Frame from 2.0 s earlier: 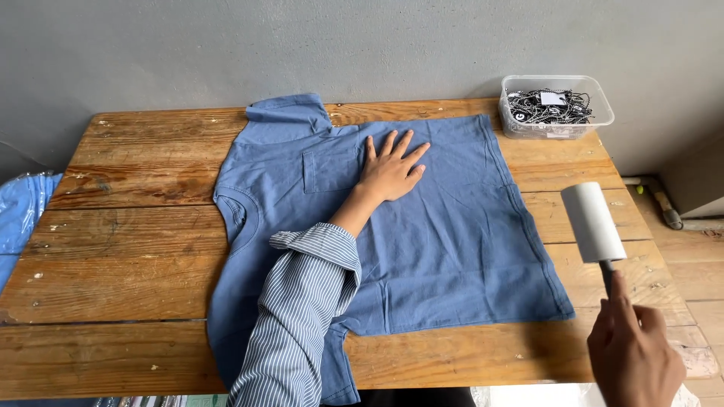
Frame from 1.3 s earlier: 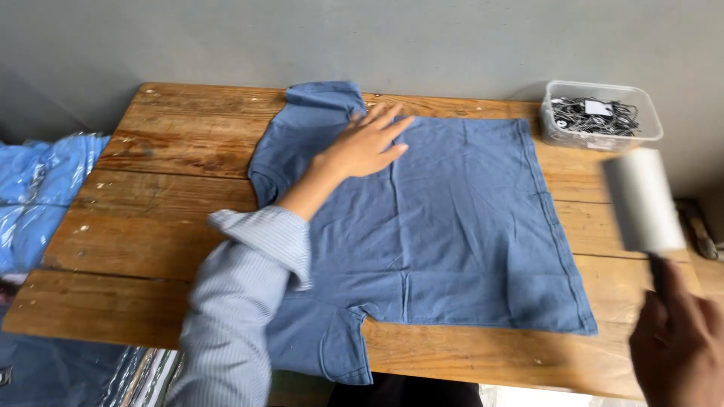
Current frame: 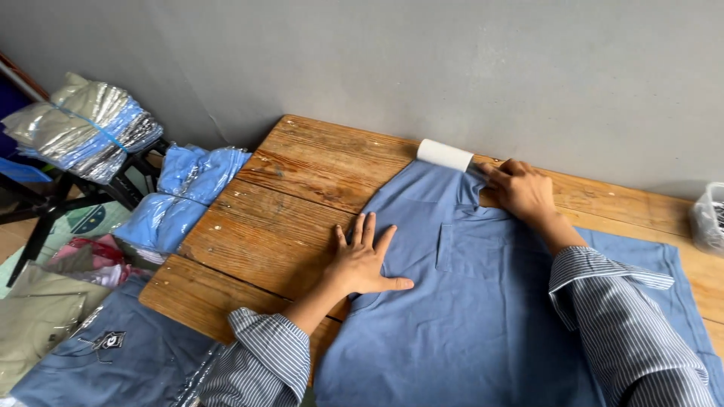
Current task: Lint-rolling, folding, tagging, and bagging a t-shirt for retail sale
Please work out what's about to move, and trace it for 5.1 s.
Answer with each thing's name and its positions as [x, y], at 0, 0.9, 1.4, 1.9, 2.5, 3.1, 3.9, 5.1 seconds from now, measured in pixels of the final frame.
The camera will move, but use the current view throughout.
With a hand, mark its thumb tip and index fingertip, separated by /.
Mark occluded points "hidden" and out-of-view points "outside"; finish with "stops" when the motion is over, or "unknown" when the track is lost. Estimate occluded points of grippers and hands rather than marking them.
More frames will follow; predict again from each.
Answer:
blue pocket t-shirt: [503, 322] [503, 322] [503, 322] [503, 322] [503, 322] [503, 322] [503, 322] [484, 299]
white lint roller with dark handle: [459, 161] [435, 188] [508, 160] [530, 201] [640, 201] [692, 237] [565, 287] [624, 310]
left hand: [412, 285]/[391, 228] [363, 257]/[358, 213] [347, 239]/[349, 180] [417, 215]/[421, 192] [425, 221]/[418, 196] [422, 221]/[416, 196] [418, 252]/[415, 220] [520, 248]/[531, 229]
right hand: [493, 187]/[485, 171] [480, 212]/[458, 197] [534, 208]/[531, 178] [557, 250]/[548, 220] [656, 253]/[652, 213] [714, 286]/[705, 248] [611, 360]/[594, 310] [665, 393]/[673, 366]

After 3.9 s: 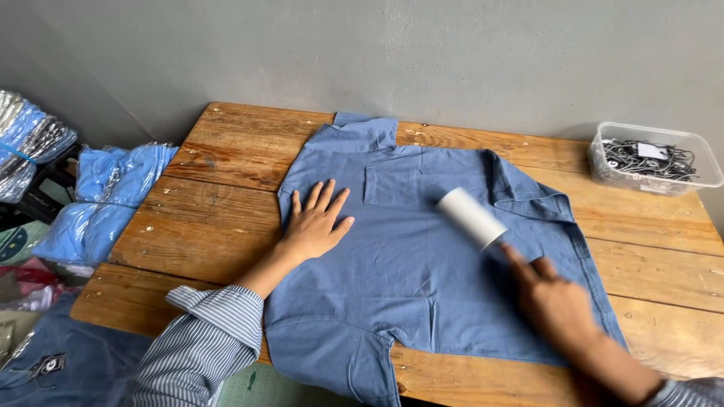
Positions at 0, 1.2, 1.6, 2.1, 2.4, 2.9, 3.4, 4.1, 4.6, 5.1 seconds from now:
blue pocket t-shirt: [424, 243] [418, 255] [463, 233] [444, 244] [444, 244] [444, 244] [432, 246] [442, 218] stops
white lint roller with dark handle: [485, 231] [532, 242] [611, 253] [436, 256] [385, 354] [356, 301] [504, 216] [375, 244] [352, 315] [376, 254]
left hand: [351, 219]/[347, 190] [442, 201]/[452, 183] [507, 166]/[509, 151] [355, 222]/[360, 198] [347, 219]/[353, 196] [326, 216]/[337, 198] [351, 225]/[360, 203] [309, 225]/[331, 205] [303, 225]/[321, 213] [311, 240]/[310, 216]
right hand: [526, 286]/[509, 246] [566, 304]/[571, 281] [635, 314]/[647, 294] [485, 309]/[458, 270] [432, 396]/[416, 364] [419, 332]/[394, 300] [536, 260]/[531, 241] [421, 274]/[406, 250] [416, 350]/[398, 328] [421, 294]/[409, 262]

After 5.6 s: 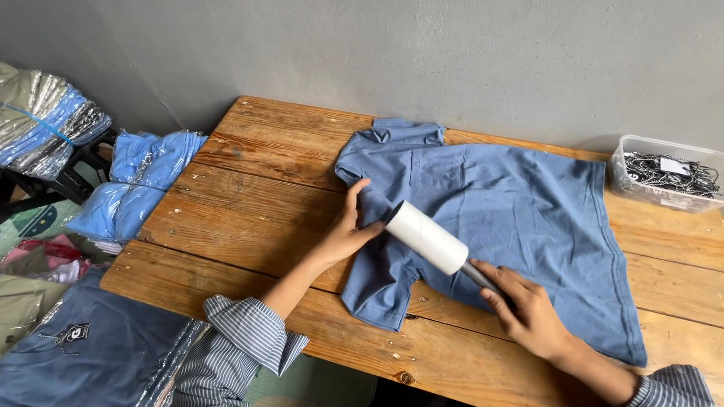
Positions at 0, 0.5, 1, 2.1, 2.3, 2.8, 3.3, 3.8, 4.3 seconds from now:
blue pocket t-shirt: [469, 220] [476, 232] [476, 232] [476, 232] [476, 232] [456, 242] [455, 260] stops
white lint roller with dark handle: [446, 251] [495, 254] [640, 252] outside outside [707, 292] outside [575, 199] [677, 159]
left hand: [383, 224]/[371, 181] [370, 227]/[376, 201] [410, 283]/[404, 215] [345, 337]/[371, 249] [431, 269]/[426, 226] [586, 188]/[581, 181] [599, 206]/[624, 169] [452, 202]/[448, 174] [446, 202]/[442, 175]
right hand: [485, 293]/[474, 263] [522, 316]/[515, 274] [634, 314]/[637, 274] outside [676, 359]/[681, 359] [593, 342]/[625, 358] outside [580, 255]/[571, 219] [664, 226]/[666, 190]

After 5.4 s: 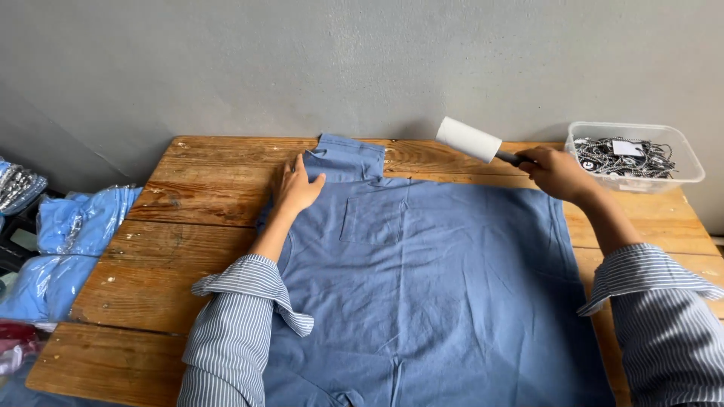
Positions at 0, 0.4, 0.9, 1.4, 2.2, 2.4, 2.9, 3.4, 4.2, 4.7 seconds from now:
blue pocket t-shirt: [405, 283] [403, 278] [388, 258] [377, 230] [403, 285] [406, 283] [406, 277] stops
white lint roller with dark handle: [485, 147] [472, 149] [459, 161] [459, 161] [459, 161] [459, 161] [459, 161] [475, 156] [503, 194] [472, 254]
left hand: [324, 174]/[298, 154] [319, 164]/[318, 160] [250, 112]/[248, 90] [46, 284]/[91, 227] outside/[232, 403] [311, 314]/[336, 271] [444, 245]/[443, 209] [444, 243]/[445, 207] [446, 219]/[451, 193] [359, 210]/[358, 187]
right hand: [529, 168]/[517, 161] [517, 168]/[512, 144] [535, 164]/[538, 150] [675, 277]/[626, 256] [554, 354]/[537, 325] [530, 188]/[512, 171] [505, 193]/[509, 173] [526, 167]/[531, 153] [512, 223]/[532, 231] [518, 288]/[500, 254]

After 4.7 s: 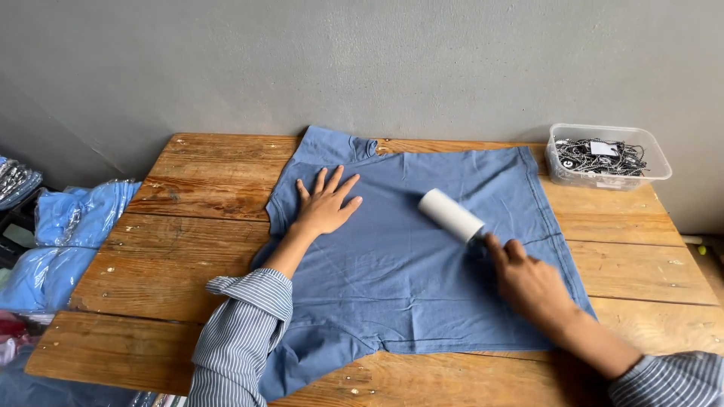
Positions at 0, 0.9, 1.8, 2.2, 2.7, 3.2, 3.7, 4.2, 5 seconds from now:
blue pocket t-shirt: [409, 249] [409, 249] [409, 249] [409, 249] [409, 249] [409, 249] [376, 266] [363, 287] [363, 287]
white lint roller with dark handle: [465, 226] [454, 171] [467, 246] [614, 201] [532, 281] [563, 300] [456, 308] [392, 334] [551, 341]
left hand: [359, 198]/[357, 178] [358, 199]/[352, 174] [358, 199]/[349, 173] [358, 199]/[349, 173] [359, 199]/[349, 173] [349, 280]/[343, 251] [267, 326]/[271, 315] [306, 309]/[314, 274] [306, 291]/[308, 252]
right hand: [508, 270]/[491, 239] [490, 211]/[480, 185] [514, 296]/[494, 261] [635, 263]/[641, 231] [560, 347]/[558, 302] [601, 351]/[603, 319] [511, 343]/[504, 303] [453, 375]/[442, 337] [590, 398]/[586, 353]

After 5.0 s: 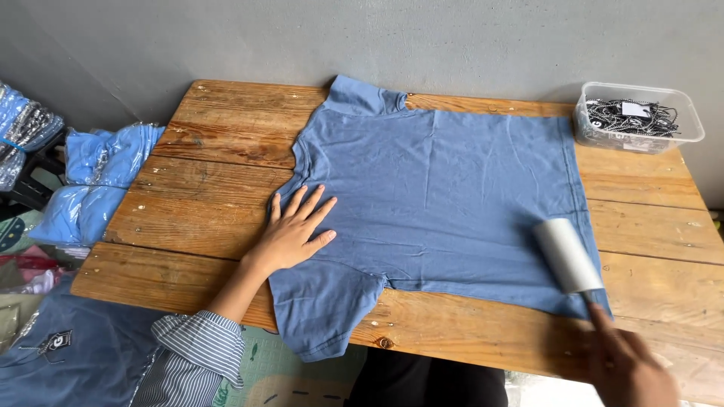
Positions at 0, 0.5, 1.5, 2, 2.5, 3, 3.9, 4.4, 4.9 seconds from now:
white lint roller with dark handle: [577, 275] [393, 248] [427, 229] [461, 77] [373, 167] [395, 58] [364, 117] [439, 45] [626, 85]
left hand: [334, 234]/[335, 198] [318, 211]/[330, 189] [384, 370]/[401, 305] [376, 352]/[399, 322] [353, 314]/[325, 257] [339, 159]/[321, 139] [334, 162]/[316, 139] [330, 162]/[312, 139] [339, 152]/[329, 113]
right hand: [597, 344]/[599, 304] [441, 313]/[417, 279] [495, 237]/[453, 223] [509, 106]/[478, 83] [425, 177]/[395, 159] [421, 99]/[415, 71] [402, 132]/[382, 122] [485, 88]/[461, 59] [677, 115]/[664, 89]

